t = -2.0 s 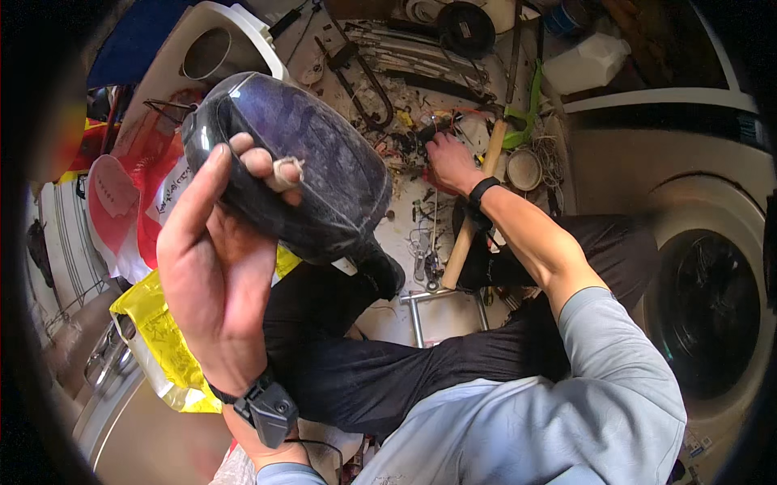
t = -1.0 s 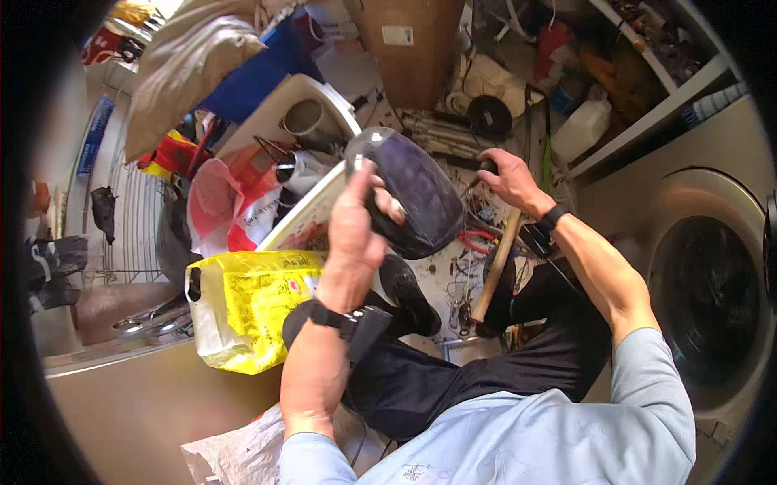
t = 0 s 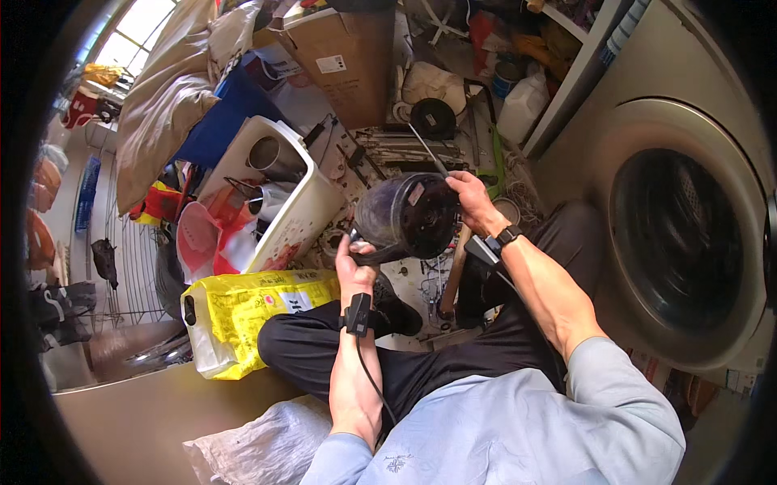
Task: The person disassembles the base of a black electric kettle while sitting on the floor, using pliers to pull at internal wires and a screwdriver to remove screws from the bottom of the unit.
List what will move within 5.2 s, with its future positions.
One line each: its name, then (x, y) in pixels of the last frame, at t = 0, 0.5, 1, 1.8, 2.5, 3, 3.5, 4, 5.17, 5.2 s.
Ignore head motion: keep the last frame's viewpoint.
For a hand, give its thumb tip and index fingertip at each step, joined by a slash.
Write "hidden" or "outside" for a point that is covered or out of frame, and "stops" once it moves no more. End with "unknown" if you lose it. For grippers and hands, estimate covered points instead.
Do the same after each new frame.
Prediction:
black electric kettle: (407, 216) (418, 248) (425, 262) (425, 263) (423, 268) (426, 275) (426, 273) (431, 273) stops
black-handled screwdriver: (435, 158) (412, 186) (412, 213) (427, 220) (428, 233) (444, 208) (439, 199) stops
red-handled pliers: (434, 237) (434, 237) (434, 237) (434, 237) (434, 237) (434, 237) (420, 238) (412, 195) (449, 300) (449, 300)
left hand: (343, 233)/(349, 240) (415, 276)/(423, 276) (429, 287)/(431, 290) (413, 263)/(397, 272) (415, 267)/(391, 257) (425, 276)/(404, 253) (423, 274)/(403, 254) (421, 271)/(404, 249) (421, 262)/(402, 245) (421, 263)/(402, 245)
right hand: (446, 179)/(442, 176) (421, 198)/(423, 193) (421, 220)/(424, 209) (435, 230)/(440, 218) (436, 244)/(440, 232) (451, 213)/(453, 206) (432, 241)/(428, 237) (420, 197)/(429, 193) (449, 311)/(449, 318) (449, 310)/(448, 316)

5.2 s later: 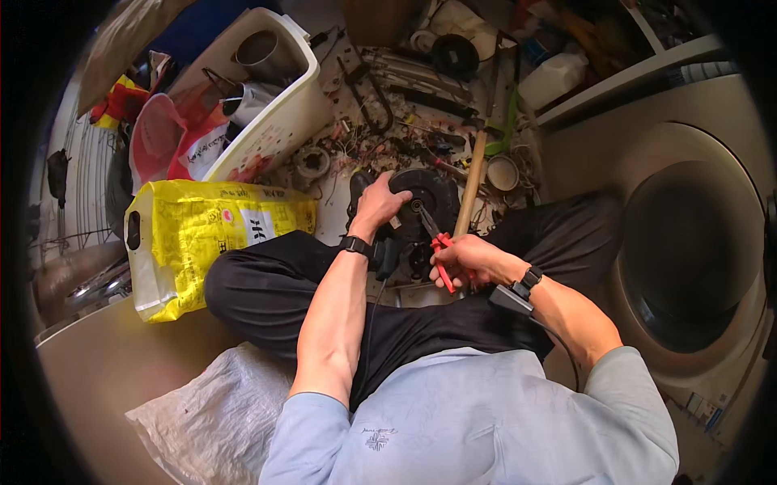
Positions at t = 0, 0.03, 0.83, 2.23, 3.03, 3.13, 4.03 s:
black electric kettle: (422, 206) (422, 206) hidden (425, 198) (422, 195) (422, 195) (427, 190)
red-handled pliers: (439, 242) (439, 242) (443, 238) (469, 239) (461, 225) (459, 225) (457, 240)
right hand: (436, 255)/(434, 262) (436, 254)/(434, 261) (440, 254)/(441, 257) (459, 259)/(466, 270) (454, 241)/(454, 252) (452, 241)/(452, 251) (453, 258)/(463, 266)

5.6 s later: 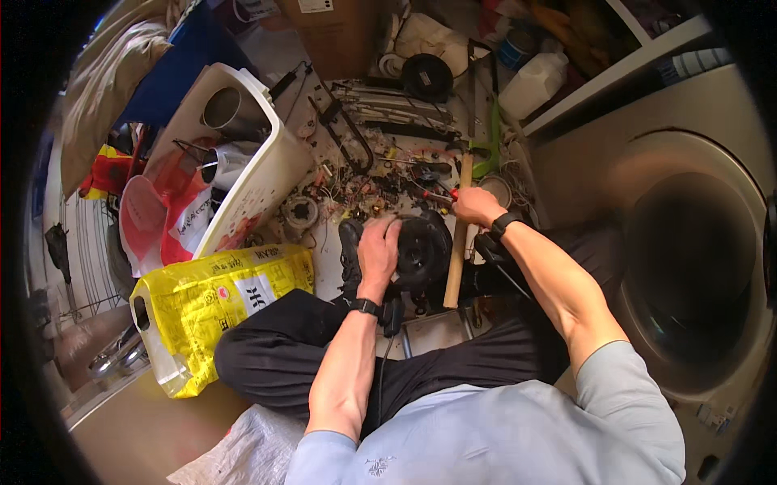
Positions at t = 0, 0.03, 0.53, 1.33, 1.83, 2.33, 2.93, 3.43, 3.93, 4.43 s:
black-handled screwdriver: (422, 165) (422, 165) (422, 165) (428, 165) (440, 137) (466, 244) (456, 270) (452, 267) (440, 249) (437, 250)
red-handled pliers: (447, 198) (446, 196) (414, 194) (420, 206) stops
left hand: (396, 219)/(393, 214) (396, 223)/(393, 217) (398, 231)/(394, 222) (392, 235)/(387, 225) (388, 226)/(385, 220) (393, 220)/(389, 210) (422, 243)/(394, 213) (423, 241)/(393, 212) (417, 240)/(394, 209) (417, 242)/(393, 208)
right hand: (455, 204)/(466, 207) (453, 203)/(464, 206) (422, 207)/(426, 203) (440, 172)/(437, 167) (449, 152)/(452, 145) (485, 249)/(483, 235) (469, 281)/(477, 274) (470, 281)/(473, 274) (451, 240)/(469, 239) (443, 238)/(463, 223)

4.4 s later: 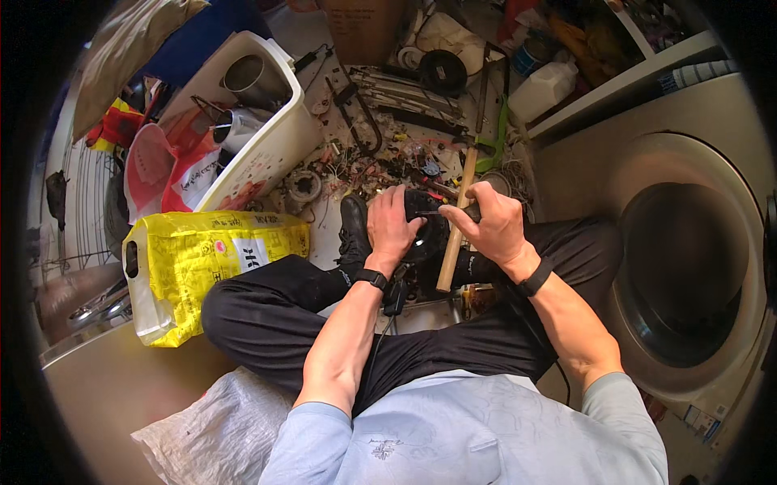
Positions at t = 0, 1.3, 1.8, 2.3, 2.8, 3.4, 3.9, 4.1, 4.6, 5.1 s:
black electric kettle: (416, 228) (417, 228) (407, 199) (403, 201) (402, 212) (411, 238) (397, 242) (403, 239) stops
black-handled screwdriver: (447, 213) (456, 204) (427, 205) (462, 178) (468, 162) (459, 206) (460, 218) (465, 221) (443, 221) (426, 245)
left hand: (420, 219)/(402, 184) (417, 222)/(401, 184) (403, 211)/(403, 187) (402, 181)/(392, 154) (400, 221)/(403, 193) (398, 260)/(403, 252) (379, 237)/(366, 215) (393, 239)/(371, 206) (406, 239)/(388, 199) (410, 234)/(390, 201)
right hand: (451, 208)/(471, 196) (451, 201)/(466, 194) (440, 212)/(447, 205) (481, 181)/(482, 182) (488, 169)/(486, 168) (476, 200)/(476, 196) (475, 219)/(481, 203) (472, 220)/(480, 207) (455, 219)/(463, 209) (444, 257)/(451, 249)

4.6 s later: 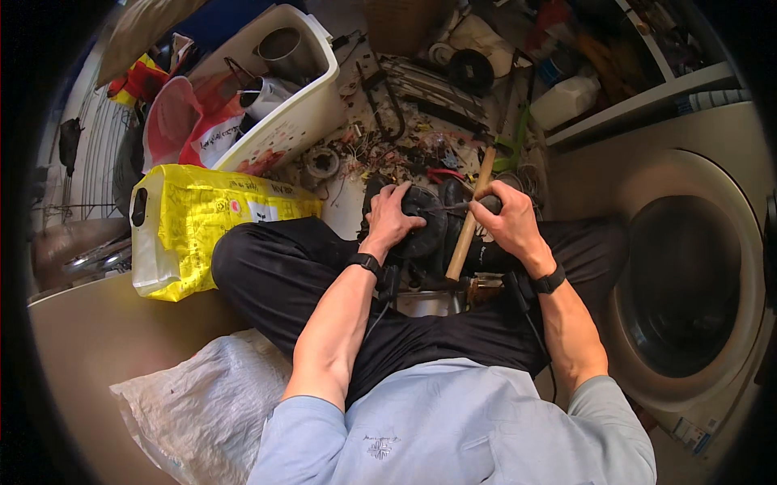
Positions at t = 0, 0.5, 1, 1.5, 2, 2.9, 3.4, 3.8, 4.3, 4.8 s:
black-handled screwdriver: (464, 206) (448, 227) (451, 227) (449, 227) (448, 204) (433, 189) (430, 192) (426, 191) (451, 208) (443, 225)
left hand: (420, 225)/(408, 184) (425, 220)/(409, 186) (422, 220)/(407, 186) (423, 220)/(407, 186) (414, 220)/(406, 184) (409, 216)/(415, 205) (410, 214)/(416, 205) (409, 214)/(413, 204) (415, 218)/(412, 208) (415, 218)/(410, 211)
right hand: (474, 207)/(482, 199) (461, 242)/(469, 234) (464, 242)/(470, 232) (459, 244)/(466, 235) (454, 205)/(464, 194) (429, 187)/(444, 179) (428, 191)/(438, 182) (421, 191)/(437, 183) (460, 199)/(472, 197) (451, 234)/(466, 231)

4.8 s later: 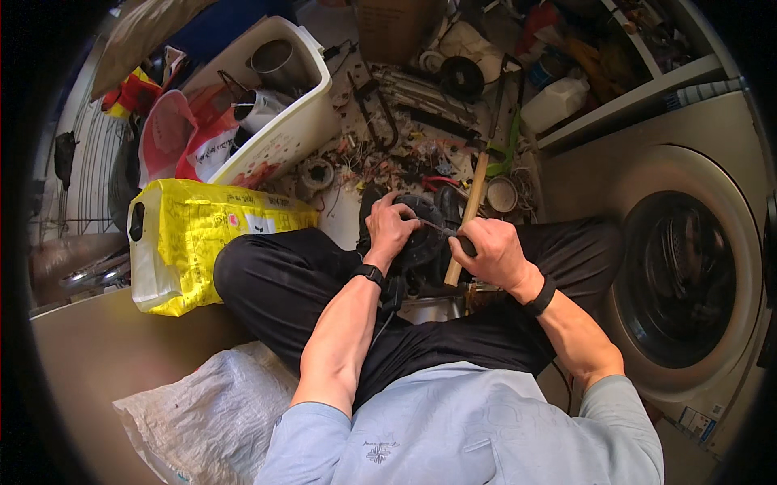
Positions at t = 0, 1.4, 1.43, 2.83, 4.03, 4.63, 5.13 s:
black-handled screwdriver: (447, 232) (395, 190) (393, 190) (409, 186) stops
left hand: (418, 225)/(412, 218) (404, 215)/(407, 204) (404, 216)/(406, 204) (424, 194)/(424, 187) (419, 204)/(420, 195) (424, 200)/(420, 187) (422, 202)/(424, 186)
right hand: (454, 240)/(469, 237) (392, 188)/(406, 180) (394, 187)/(407, 180) (404, 174)/(422, 166) (400, 182)/(414, 171) (411, 185)/(423, 179) (411, 179)/(421, 167)

